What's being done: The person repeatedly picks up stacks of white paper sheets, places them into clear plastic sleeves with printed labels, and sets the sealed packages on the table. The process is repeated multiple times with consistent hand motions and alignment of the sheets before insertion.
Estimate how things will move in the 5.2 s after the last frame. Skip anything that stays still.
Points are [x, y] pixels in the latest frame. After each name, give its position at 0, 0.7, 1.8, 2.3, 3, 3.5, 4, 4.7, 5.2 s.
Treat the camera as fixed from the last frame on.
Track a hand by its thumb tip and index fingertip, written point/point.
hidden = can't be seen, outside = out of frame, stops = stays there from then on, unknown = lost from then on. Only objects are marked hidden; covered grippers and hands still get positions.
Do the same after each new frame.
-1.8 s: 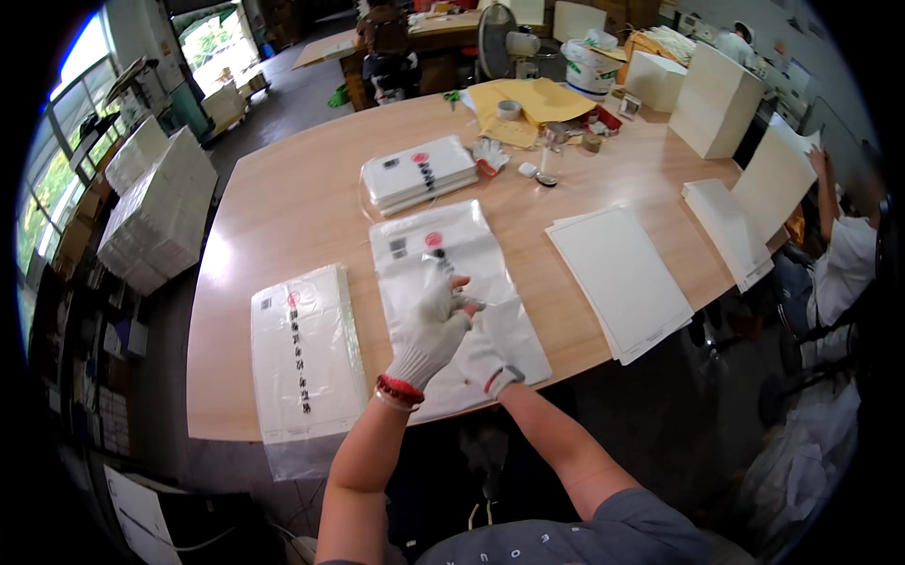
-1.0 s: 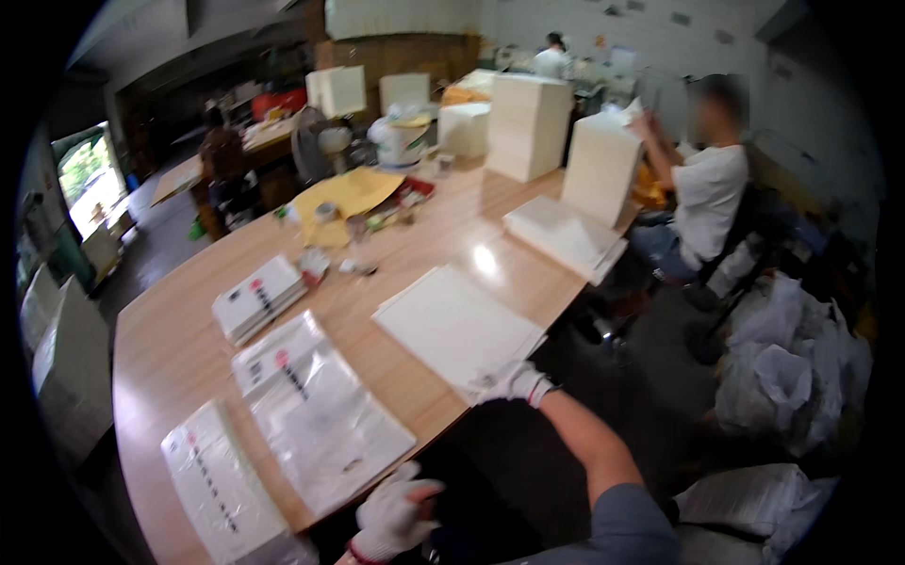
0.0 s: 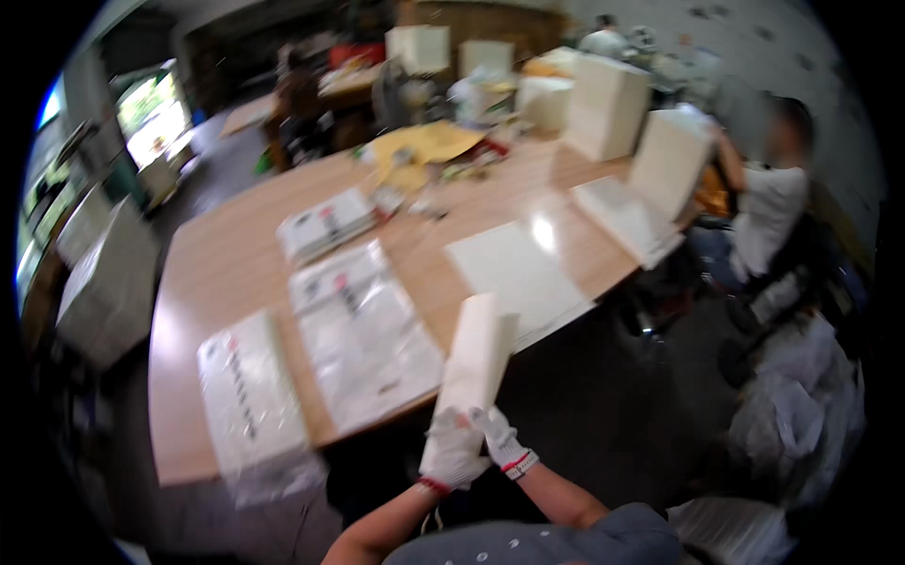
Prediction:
clear printed plastic sleeve: [363, 335] [347, 335] [383, 378] [405, 456] [347, 447] [241, 398] stops
clear printed plastic sleeve: hidden hidden [320, 328] [320, 328] [320, 328] [320, 328] [320, 328] [348, 318] [347, 324]
thin stack of white sheets: [472, 379] [442, 365] [401, 446] [393, 457] [341, 446] [241, 395] stops
left hand: [473, 450]/[456, 419] [365, 322]/[370, 310] [352, 449]/[340, 438] [406, 563]/[399, 552] [339, 557]/[343, 557] [233, 485]/[232, 478] [360, 422]/[359, 417] [355, 369]/[356, 369] [358, 330]/[356, 328]
right hand: [475, 409]/[472, 405] [494, 419]/[494, 407] [456, 414]/[456, 372] [499, 521]/[486, 494] [433, 485]/[421, 475] [305, 457]/[304, 461] [413, 451]/[416, 456] [366, 363]/[364, 373] [347, 359]/[345, 346]

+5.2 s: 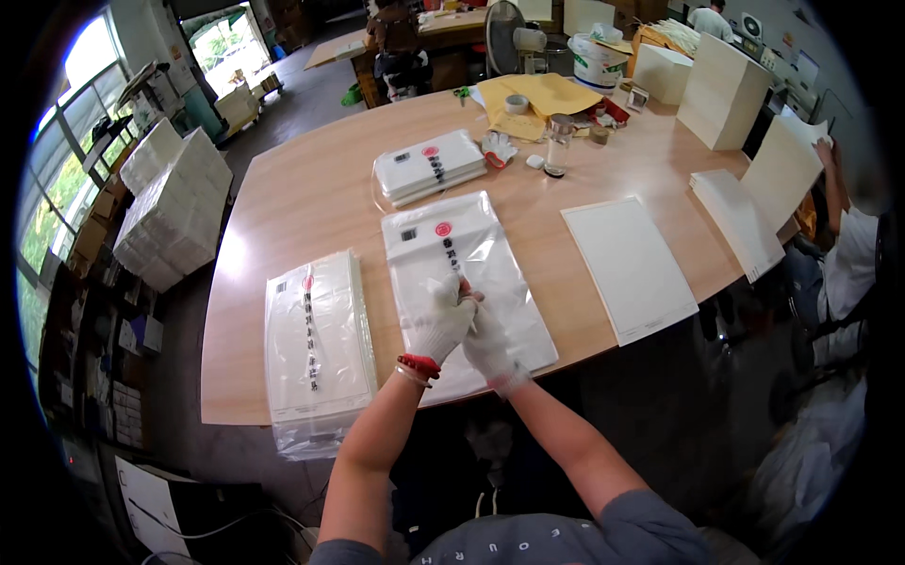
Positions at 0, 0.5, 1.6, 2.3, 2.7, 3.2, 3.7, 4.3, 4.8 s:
clear printed plastic sleeve: [461, 290] [457, 315] [450, 305] [449, 295] [429, 296] [465, 325] [475, 323] [470, 412] [475, 433]
thin stack of white sheets: [629, 267] [630, 268] [590, 357] [507, 357] [512, 377] [510, 360] [497, 393] [474, 444] [473, 430]
left hand: [471, 297]/[469, 295] [468, 350]/[464, 313] [572, 451]/[570, 413] [532, 370]/[536, 354] [458, 324]/[451, 295] [565, 382]/[559, 345] [421, 383]/[429, 381] [436, 497]/[426, 495] [436, 531]/[434, 525]
right hand: [453, 328]/[454, 314] [602, 351]/[607, 331] [577, 398]/[577, 387] [540, 404]/[548, 387] [553, 419]/[554, 408] [538, 385]/[537, 359] [545, 357]/[554, 335] [549, 466]/[563, 429] [585, 482]/[588, 459]

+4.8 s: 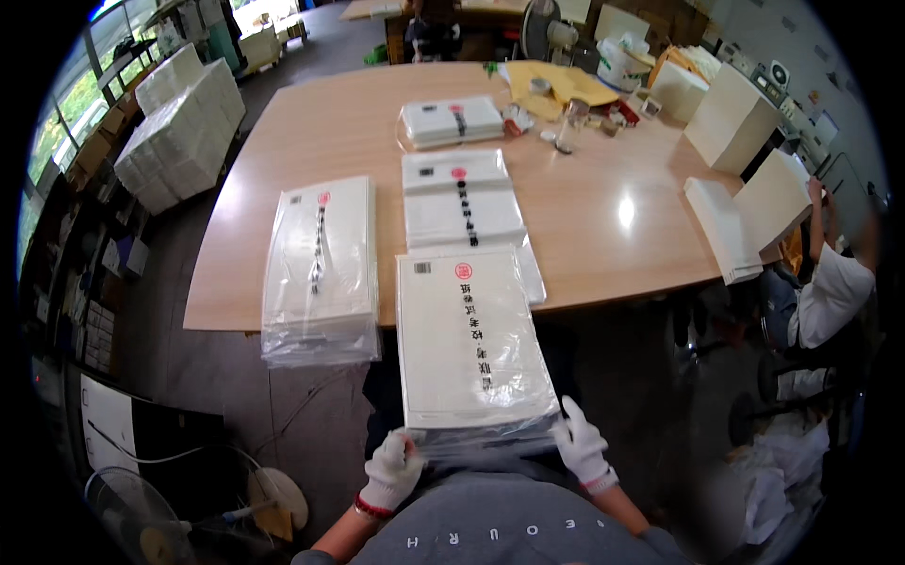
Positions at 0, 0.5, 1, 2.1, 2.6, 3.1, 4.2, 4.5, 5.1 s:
clear printed plastic sleeve: [471, 346] [429, 312] [323, 263] stops
thin stack of white sheets: [471, 340] [429, 304] [322, 256] stops
thick stack of white sheets: [723, 229] [723, 229] [723, 229] [723, 229] [725, 230] [725, 223] [680, 247] [662, 259] [630, 227]
left hand: [412, 454]/[411, 446] [390, 429]/[386, 430] [259, 349]/[265, 344] [607, 317]/[620, 288] [609, 317]/[622, 289] [609, 316]/[621, 288] [614, 266]/[615, 286] [614, 302]/[605, 302] [597, 293]/[577, 294]
right hand: [562, 422]/[567, 400] [491, 363]/[481, 357] [364, 340]/[360, 343] [730, 296]/[725, 301] [735, 284]/[730, 283] [726, 265]/[723, 264] [644, 297]/[641, 298] [620, 325]/[617, 319] [614, 302]/[607, 297]

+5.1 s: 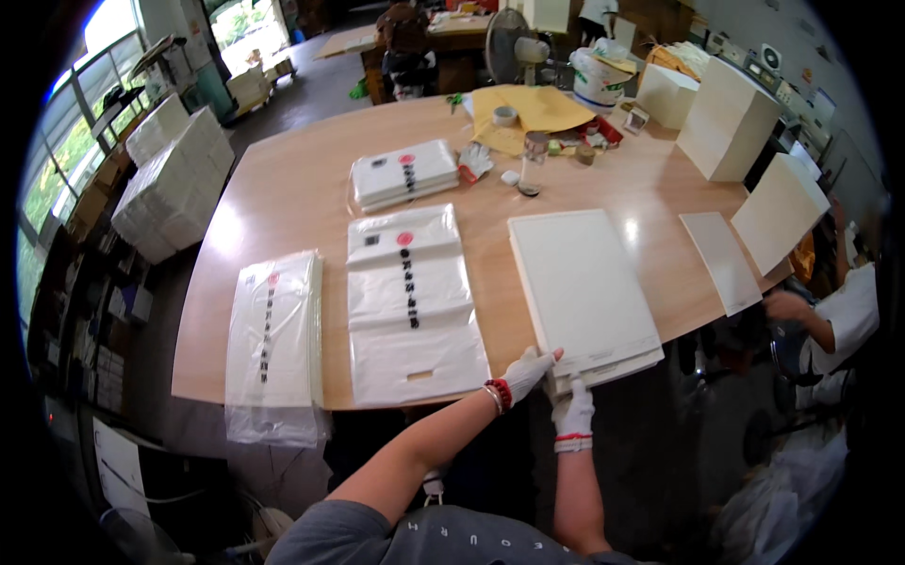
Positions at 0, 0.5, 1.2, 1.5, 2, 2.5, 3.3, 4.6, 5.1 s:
clear printed plastic sleeve: [413, 302] [407, 307] [397, 308] [402, 308] [390, 328] [387, 331] [379, 332] [410, 350] [403, 447]
thin stack of white sheets: hidden hidden hidden hidden [581, 291] [545, 363] [557, 373] [417, 427] [397, 448]
left hand: [557, 360]/[538, 358] [419, 370]/[414, 362] [398, 318]/[401, 320] [404, 318]/[409, 301] [386, 391]/[374, 368] [504, 393]/[519, 395] [395, 353]/[372, 314] [363, 419]/[357, 413] [373, 523]/[371, 511]
right hand: [574, 373]/[570, 363] [516, 428]/[511, 418] [439, 377]/[456, 364] [413, 354]/[408, 342] [552, 368]/[570, 333] [512, 436]/[510, 426] [529, 446]/[539, 427] [478, 421]/[497, 383] [484, 519]/[488, 496]

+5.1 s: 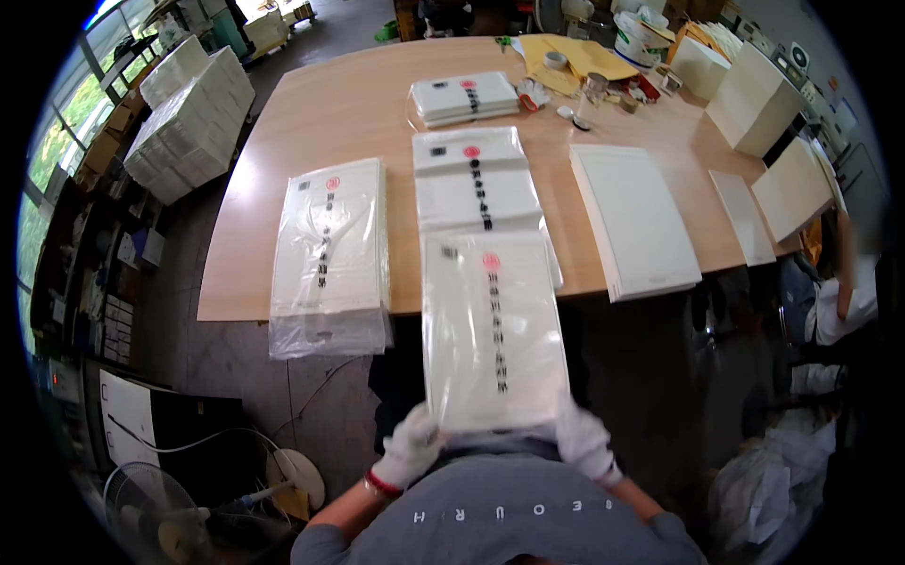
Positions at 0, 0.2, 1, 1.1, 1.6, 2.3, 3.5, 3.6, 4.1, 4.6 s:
clear printed plastic sleeve: [493, 336] [499, 327] [326, 249] stops
clear printed plastic sleeve: [479, 198] [479, 198] [479, 198] [479, 198] [479, 198] [484, 201] [486, 233] stops
thin stack of white sheets: [493, 333] [499, 318] [325, 238] stops
thin stack of white sheets: hidden hidden hidden hidden hidden hidden [640, 217] [641, 218] [594, 311] [618, 293]
left hand: [449, 430]/[450, 415] [441, 421]/[437, 415] [273, 321]/[279, 317] [277, 343]/[281, 341] [494, 286]/[488, 277] [460, 193]/[464, 194] [572, 353]/[579, 338] [590, 353]/[592, 346] [554, 363]/[552, 318] [524, 318]/[499, 278]
right hand: [560, 421]/[566, 393] [582, 438]/[585, 417] [375, 321]/[372, 322] [384, 324]/[381, 325] [522, 350]/[516, 348] [528, 275]/[539, 262] [635, 274]/[641, 262] [643, 265]/[646, 261] [652, 325]/[633, 324] [618, 340]/[622, 320]

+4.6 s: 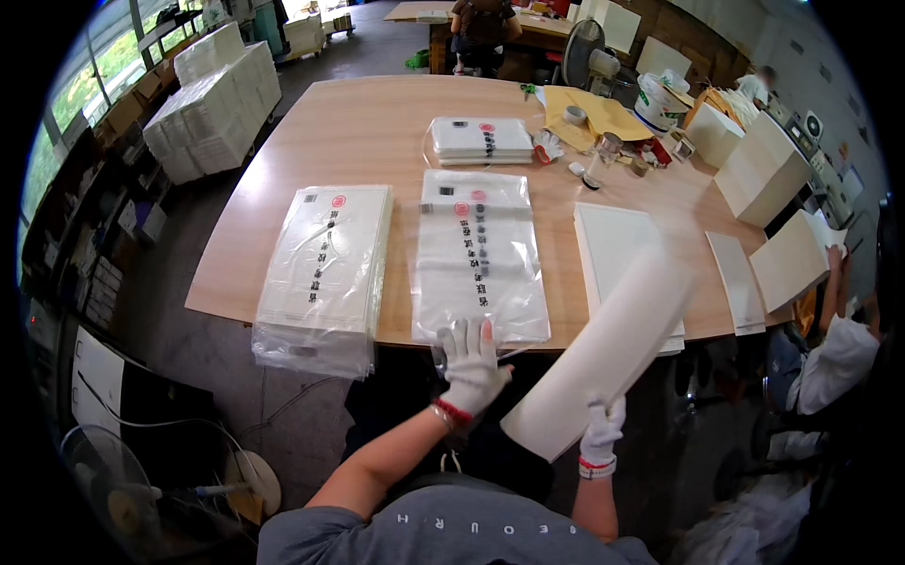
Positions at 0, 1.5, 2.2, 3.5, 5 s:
clear printed plastic sleeve: [478, 275] [482, 289] [465, 377] [328, 263] [328, 263]
thin stack of white sheets: [601, 353] [472, 382] [466, 369] [330, 255] [330, 255]
left hand: [505, 366]/[486, 325] [415, 364]/[411, 354] [386, 466]/[387, 461] [395, 407]/[397, 401] [503, 262]/[503, 237]
right hand: [595, 398]/[601, 380] [535, 374]/[550, 338] [526, 475]/[519, 459] [471, 353]/[442, 354] [470, 332]/[466, 310]

